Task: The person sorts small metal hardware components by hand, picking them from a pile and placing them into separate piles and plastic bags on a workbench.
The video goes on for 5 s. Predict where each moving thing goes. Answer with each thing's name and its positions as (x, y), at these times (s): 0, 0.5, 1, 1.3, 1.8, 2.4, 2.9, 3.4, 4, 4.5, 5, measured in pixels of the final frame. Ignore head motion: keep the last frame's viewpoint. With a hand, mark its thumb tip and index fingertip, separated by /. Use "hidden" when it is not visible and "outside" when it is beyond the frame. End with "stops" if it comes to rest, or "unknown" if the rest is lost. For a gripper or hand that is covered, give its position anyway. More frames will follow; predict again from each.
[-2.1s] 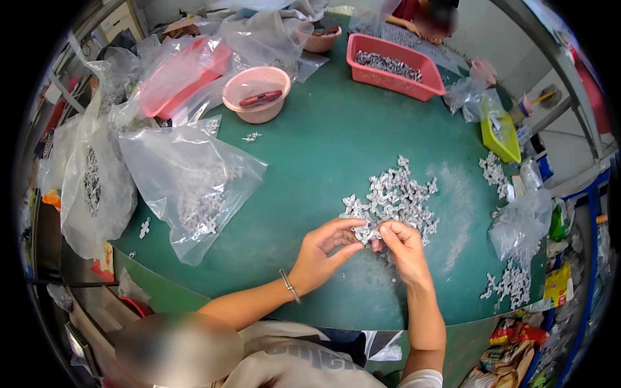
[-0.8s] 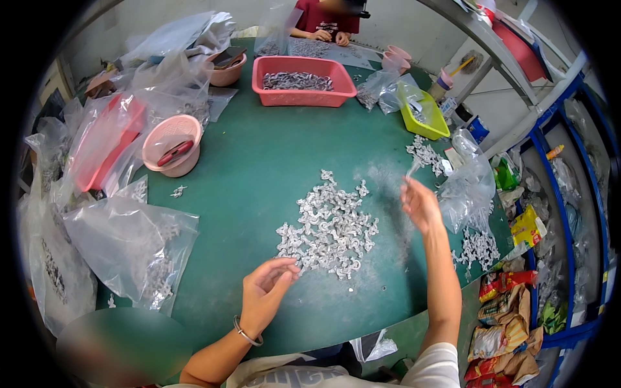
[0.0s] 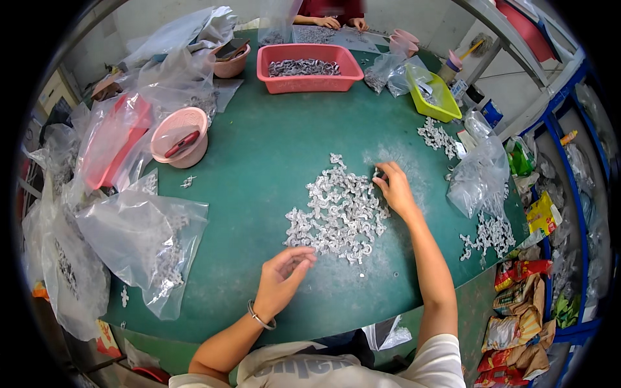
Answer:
grey metal casting: (376, 175) (362, 234) (360, 326) (353, 361) outside (330, 316) (292, 266) (280, 262) (260, 266) (260, 276) (269, 281)
grey metal casting: hidden hidden hidden hidden hidden hidden hidden (359, 206) (292, 250) (298, 263) (308, 268)
left hand: (309, 264)/(313, 250) (322, 266)/(319, 240) (342, 322)/(345, 309) (336, 346)/(340, 334) (329, 375)/(331, 363) (318, 311)/(321, 294) (291, 242)/(299, 249) (276, 236)/(299, 233) (288, 263)/(292, 235) (296, 281)/(300, 250) (303, 285)/(308, 258)
right hand: (377, 181)/(376, 167) (372, 235)/(366, 213) (362, 318)/(361, 300) (365, 344)/(367, 347) (359, 366)/(365, 362) (348, 300)/(348, 292) (351, 216)/(351, 212) (350, 204)/(353, 205) (308, 251)/(304, 251) (313, 271)/(310, 261) (325, 277)/(323, 268)

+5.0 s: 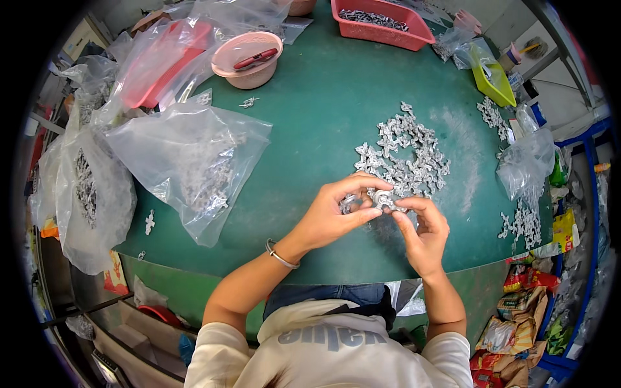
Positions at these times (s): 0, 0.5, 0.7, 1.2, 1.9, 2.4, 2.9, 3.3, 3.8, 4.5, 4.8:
grey metal casting: (349, 204) (352, 213) (354, 215) (351, 216) hidden hidden hidden (340, 198) (336, 203) (352, 226) (352, 216)
grey metal casting: (384, 200) (391, 211) (393, 215) (392, 221) (319, 218) (286, 219) (255, 220) stops
grey metal casting: hidden hidden hidden hidden hidden hidden (404, 187) (390, 184) (389, 198) (358, 223) hidden
left hand: (377, 217)/(389, 188) (381, 231)/(396, 198) (382, 233)/(395, 195) (380, 241)/(393, 204) (309, 205)/(308, 210) (266, 198)/(246, 191) (384, 200)/(398, 169) (369, 200)/(377, 182) (369, 199)/(371, 206) (369, 196)/(385, 207) (361, 190)/(375, 193)
right hand: (397, 213)/(398, 203) (396, 228)/(405, 213) (395, 234)/(405, 220) (392, 239)/(404, 226) (376, 225)/(374, 224) (385, 191)/(392, 178) (396, 194)/(391, 175) (397, 196)/(396, 174) (405, 183)/(395, 204) (376, 199)/(384, 198) (392, 157)/(398, 154)

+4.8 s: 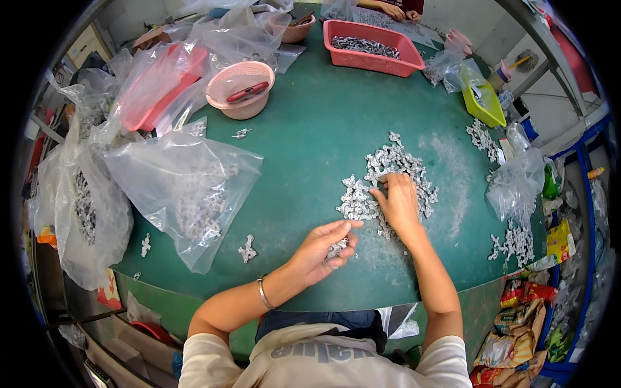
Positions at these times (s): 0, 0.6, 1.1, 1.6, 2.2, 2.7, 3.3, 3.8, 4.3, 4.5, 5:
grey metal casting: (338, 247) (329, 238) (327, 241) (326, 242) (327, 243) (332, 244) (337, 246) (326, 254) (323, 255) (321, 251) (315, 255)
grey metal casting: hidden (363, 226) (362, 245) (360, 248) (357, 252) (280, 253) (256, 253) stops
grey metal casting: hidden hidden hidden hidden hidden hidden (376, 228) (366, 248) (369, 252) (359, 257) (295, 265)
left hand: (347, 223)/(360, 225) (357, 241)/(357, 210) (353, 236)/(349, 246) (351, 235)/(348, 250) (352, 235)/(350, 250) (289, 237)/(275, 237) (363, 255)/(363, 231) (354, 253)/(358, 239) (355, 256)/(356, 244) (349, 255)/(346, 255) (290, 259)/(280, 253)
right hand: (378, 188)/(384, 184) (383, 235)/(380, 223) (383, 241)/(380, 247) (384, 245)/(381, 250) (383, 253)/(381, 257) (383, 234)/(384, 227) (387, 218)/(387, 215) (384, 249)/(382, 239) (380, 259)/(384, 247) (374, 259)/(376, 261) (385, 228)/(386, 225)

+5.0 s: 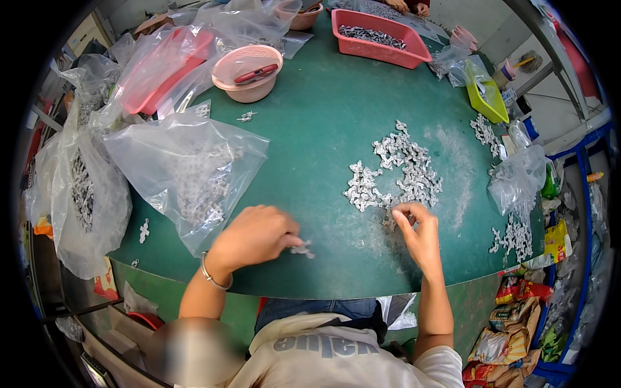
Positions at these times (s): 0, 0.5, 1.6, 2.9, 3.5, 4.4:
grey metal casting: (323, 240) (317, 245) (325, 234) (332, 258) (322, 260) (329, 254)
grey metal casting: (303, 249) hidden (278, 242) stops
grey metal casting: hidden (404, 192) (371, 239) (353, 253) hidden hidden
grey metal casting: hidden hidden hidden hidden (377, 218) (369, 254)
left hand: (297, 244)/(286, 237) (332, 251)/(333, 236) (354, 232)/(355, 238) (349, 234)/(359, 231) (335, 230)/(344, 232) (357, 253)/(364, 238)
right hand: (392, 215)/(393, 212) (397, 198)/(405, 187) (393, 241)/(383, 251) (357, 267)/(366, 257) (387, 224)/(390, 221) (374, 266)/(381, 255)

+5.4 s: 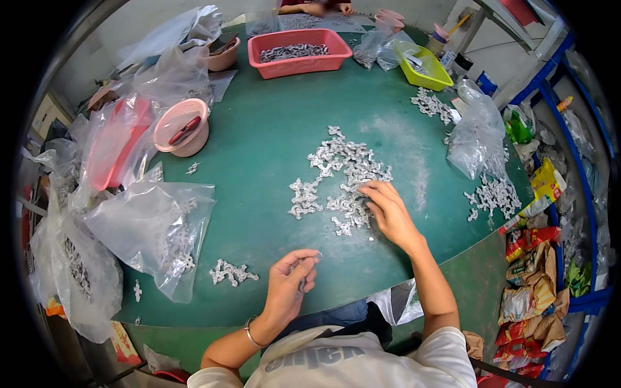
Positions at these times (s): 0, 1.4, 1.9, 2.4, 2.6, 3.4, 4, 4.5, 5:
grey metal casting: (302, 284) (303, 279) (302, 279) (302, 280) (302, 279) (295, 280) (289, 280) (287, 284) (289, 286)
grey metal casting: hidden (335, 270) (333, 270) (332, 273) (330, 273) (236, 265) stops
grey metal casting: hidden hidden hidden hidden hidden hidden (327, 260) (330, 270) (335, 275)
left hand: (310, 261)/(314, 253) (329, 274)/(334, 260) (329, 274)/(334, 261) (325, 274)/(336, 263) (325, 274)/(335, 263) (236, 264)/(236, 256) (318, 278)/(313, 254) (318, 281)/(316, 267) (317, 279)/(317, 275)
right hand: (370, 206)/(365, 194) (358, 282)/(358, 273) (354, 282)/(357, 273) (351, 286)/(355, 279) (350, 287)/(354, 280) (353, 204)/(353, 195) (341, 256)/(340, 249) (343, 272)/(346, 260) (343, 276)/(347, 272)

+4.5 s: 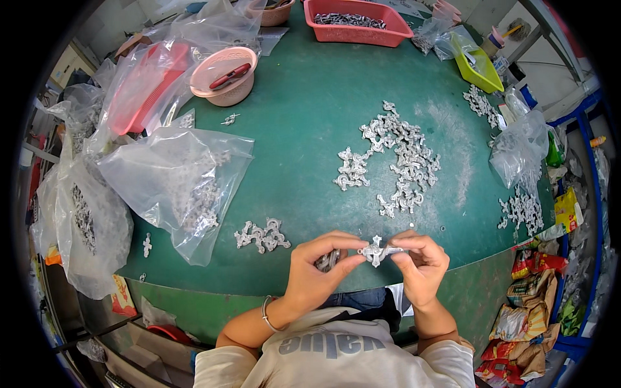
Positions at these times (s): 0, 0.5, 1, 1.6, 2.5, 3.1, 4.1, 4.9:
grey metal casting: (327, 260) (331, 262) (332, 254) (325, 254) (317, 254) (350, 265) (343, 277) hidden
grey metal casting: (376, 251) (381, 258) (377, 255) (273, 231) hidden hidden hidden hidden
grey metal casting: hidden hidden hidden hidden (416, 225) (388, 250) (390, 258) (262, 246)
left hand: (362, 262)/(363, 246) (363, 260)/(363, 254) (359, 250)/(359, 256) (285, 232)/(278, 226) (335, 250)/(336, 244) (373, 262)/(380, 242) (374, 274)/(379, 260) (264, 246)/(264, 235)
right hand: (388, 256)/(393, 244) (388, 260)/(392, 256) (392, 258)/(389, 263) (412, 208)/(416, 201) (424, 232)/(427, 217) (402, 250)/(406, 238) (403, 262)/(408, 251) (392, 237)/(400, 226)

